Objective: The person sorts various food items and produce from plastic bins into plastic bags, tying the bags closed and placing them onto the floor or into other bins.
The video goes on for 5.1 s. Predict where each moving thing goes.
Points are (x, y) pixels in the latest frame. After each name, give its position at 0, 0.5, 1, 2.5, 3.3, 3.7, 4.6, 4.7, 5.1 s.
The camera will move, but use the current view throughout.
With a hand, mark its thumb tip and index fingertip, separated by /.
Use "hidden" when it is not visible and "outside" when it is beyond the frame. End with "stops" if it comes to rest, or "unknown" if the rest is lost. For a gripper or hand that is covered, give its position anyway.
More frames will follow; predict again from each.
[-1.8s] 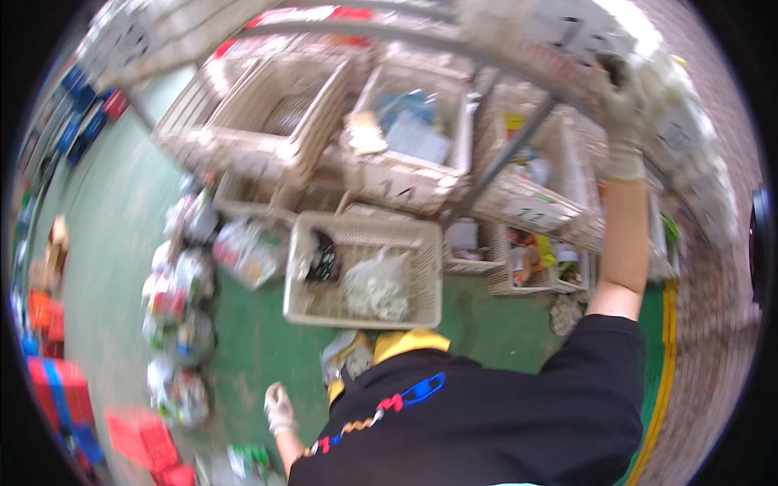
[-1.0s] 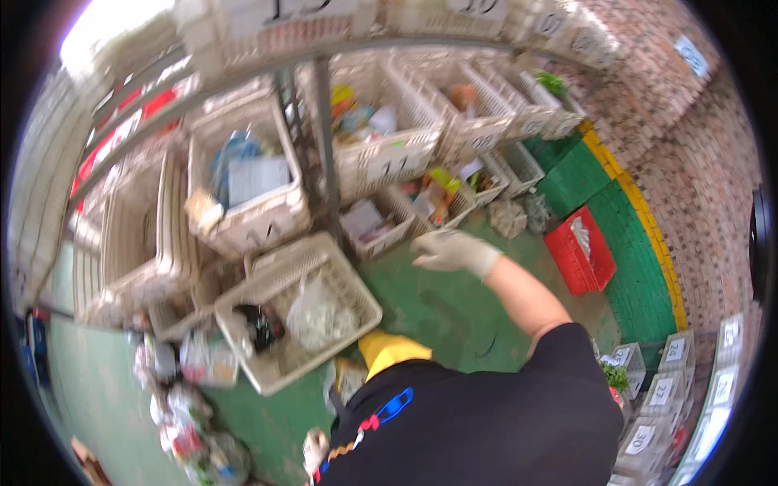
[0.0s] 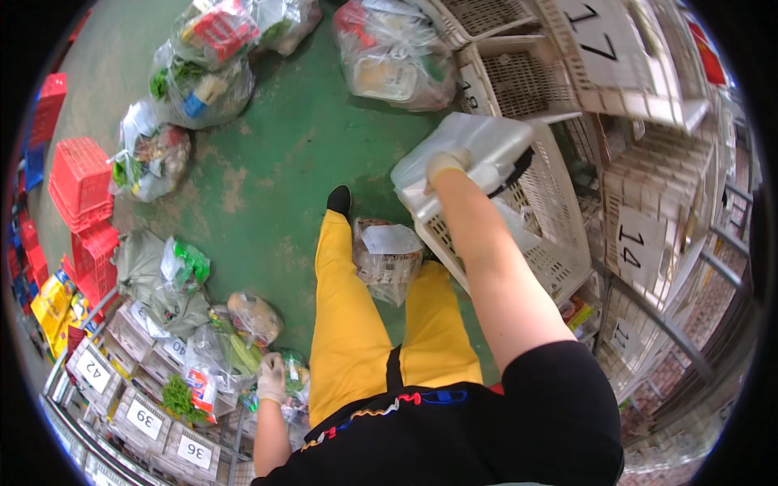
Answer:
stack of clear plastic bags: (468, 152) (396, 164) (475, 153) stops
clear plastic bag: hidden (467, 147) (567, 316) (346, 330) (427, 327) (444, 347) (588, 267) (583, 248) (579, 232)
translucent bag of white food: (481, 240) (481, 240) (481, 240) (482, 228) (474, 226) (510, 238) (511, 228) (487, 208) (487, 208)
left hand: (277, 360)/(278, 359) (453, 193)/(457, 162) (543, 366)/(575, 342) (306, 396)/(293, 391) (413, 387)/(413, 378) (429, 404)/(425, 379) (570, 304)/(563, 278) (568, 278)/(562, 262) (571, 232)/(558, 220)
right hand: (433, 183)/(442, 171) (534, 195)/(518, 193) (576, 358)/(572, 344) (515, 231)/(526, 219) (505, 234)/(502, 227) (539, 286)/(539, 278) (546, 256)/(539, 252) (519, 250)/(513, 251) (502, 240)/(493, 241)

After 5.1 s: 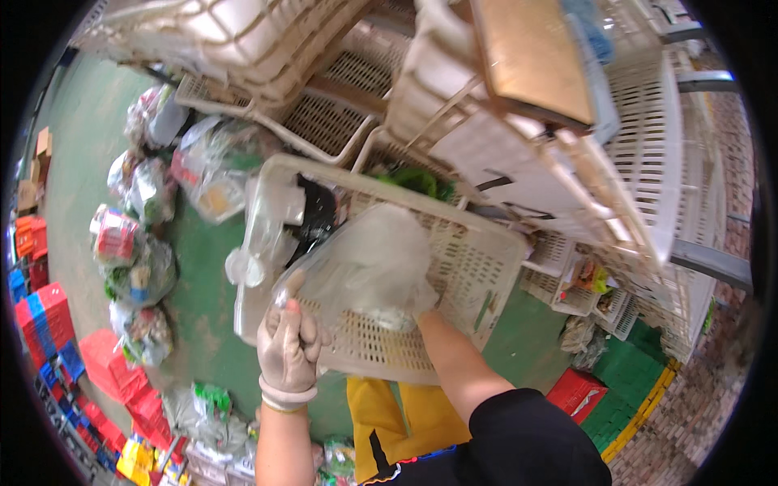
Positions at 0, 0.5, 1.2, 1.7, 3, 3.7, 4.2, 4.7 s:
clear plastic bag: (359, 261) (349, 288) (337, 285) (326, 289) (319, 300) (328, 306) (361, 278) (375, 275)
small white food packet: (391, 307) (421, 313) (340, 296) (329, 292) hidden hidden hidden hidden
black and orange food packet: (312, 216) (312, 216) (312, 216) (312, 216) (403, 333) (353, 296) (389, 289) (376, 302)
left hand: (289, 296)/(305, 275) (297, 328)/(312, 303) (297, 335)/(304, 317) (300, 348)/(314, 342) (302, 355)/(320, 334) (360, 357)/(363, 331) (403, 318)/(387, 291) (363, 327)/(357, 302)
right hand: (411, 268)/(405, 273) (432, 360)/(433, 355) (350, 294)/(346, 286) (399, 311)/(380, 307) (443, 367)/(437, 349) (354, 336)/(354, 325) (427, 250)/(430, 233) (446, 256)/(450, 255)

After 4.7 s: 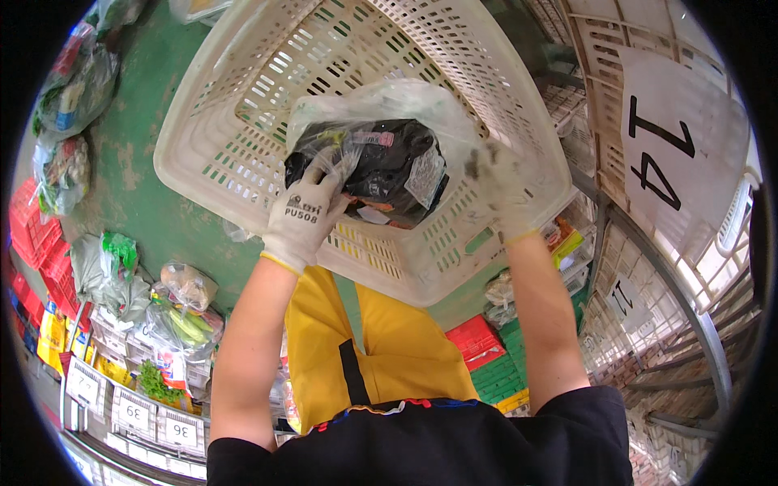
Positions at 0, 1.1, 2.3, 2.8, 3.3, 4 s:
clear plastic bag: (383, 134) (396, 138) (375, 123) (371, 140) (365, 170) (157, 233)
black and orange food packet: (371, 170) (391, 140) (379, 119) (378, 137) (378, 174) (154, 234)
large white plastic basket: (365, 128) (365, 128) (365, 128) (365, 128) (365, 128) (363, 206)
left hand: (340, 198)/(345, 160) (332, 94)/(357, 72) (358, 156)/(383, 153) (379, 172)/(395, 152) (315, 291)/(345, 263) (155, 262)/(150, 252)
right hand: (480, 153)/(482, 155) (466, 214)/(456, 225) (381, 167)/(370, 151) (376, 250)/(382, 216) (384, 339)/(369, 331) (371, 342)/(371, 324)

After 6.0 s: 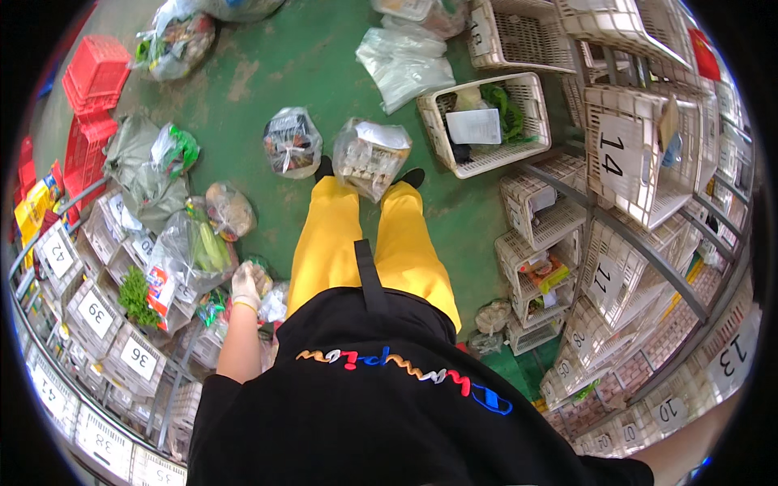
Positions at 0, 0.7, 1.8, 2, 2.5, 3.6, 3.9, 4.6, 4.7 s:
clear plastic bag: (293, 142) (293, 142) (293, 142) (293, 142) (293, 142) (314, 138) (316, 134) stops
black and orange food packet: (293, 146) (293, 146) (293, 146) (293, 146) (293, 146) (313, 137) (317, 131) stops
clear bag of groceries with receipt: (371, 156) (369, 142) (367, 137) (368, 137) (365, 149) (359, 140) (361, 138) (357, 147) (356, 148)
left hand: (248, 263)/(251, 260) (350, 165)/(356, 163) (357, 151)/(363, 150) (364, 153)/(367, 153) (384, 168)/(385, 169) (347, 186)/(349, 176) (346, 178)/(353, 168) (317, 175)/(320, 174) (314, 163)/(317, 163)
right hand: (737, 276)/(746, 268) (385, 168)/(378, 161) (367, 153)/(366, 142) (366, 155)/(365, 144) (343, 201)/(336, 198) (365, 166)/(347, 168) (362, 149)/(340, 159) (333, 174)/(332, 173) (341, 177)/(339, 173)

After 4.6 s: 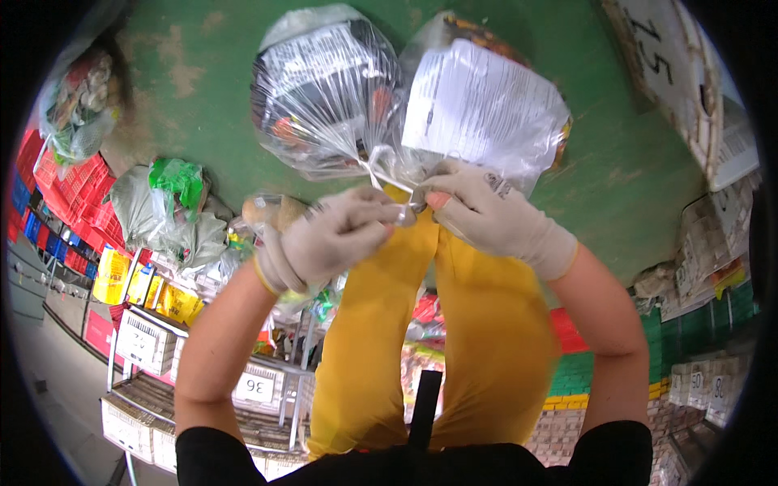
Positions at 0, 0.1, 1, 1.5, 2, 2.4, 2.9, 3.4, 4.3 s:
clear plastic bag: (326, 94) (336, 87) (331, 57) (331, 80) (310, 94) (257, 76) hidden hidden hidden
black and orange food packet: (325, 94) (336, 89) (325, 55) (328, 79) (306, 97) (251, 81) hidden hidden hidden
clear bag of groceries with receipt: (484, 103) (479, 103) (516, 94) (501, 102) (495, 111) (485, 101) hidden hidden hidden
left hand: (385, 235)/(396, 224) (367, 192)/(377, 183) (411, 225)/(425, 210) (395, 235)/(414, 211) (386, 188)/(394, 189) (400, 178)/(402, 185) (68, 98)/(71, 99) unknown
right hand: (434, 214)/(431, 203) (459, 208)/(449, 193) (467, 189)/(428, 168) (435, 207)/(424, 193) (390, 192)/(397, 174) (400, 175)/(408, 167) (252, 49)/(284, 48) unknown

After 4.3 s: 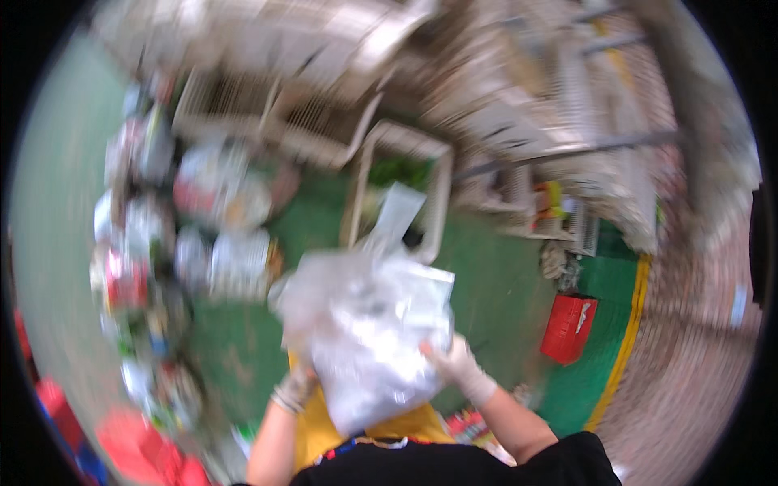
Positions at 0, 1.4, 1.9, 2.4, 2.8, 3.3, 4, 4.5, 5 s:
stack of clear plastic bags: (368, 334) hidden (680, 32) (693, 52) (693, 52) hidden hidden hidden hidden
clear plastic bag: hidden hidden (564, 252) (600, 174) (615, 204) (396, 324) (373, 336) (363, 310) (335, 297)
white paper order slip: (397, 213) (397, 213) (397, 213) (397, 213) (397, 213) (397, 213) (397, 213) (397, 213) (376, 214)
left hand: (318, 364)/(323, 342) (501, 239)/(497, 213) unknown

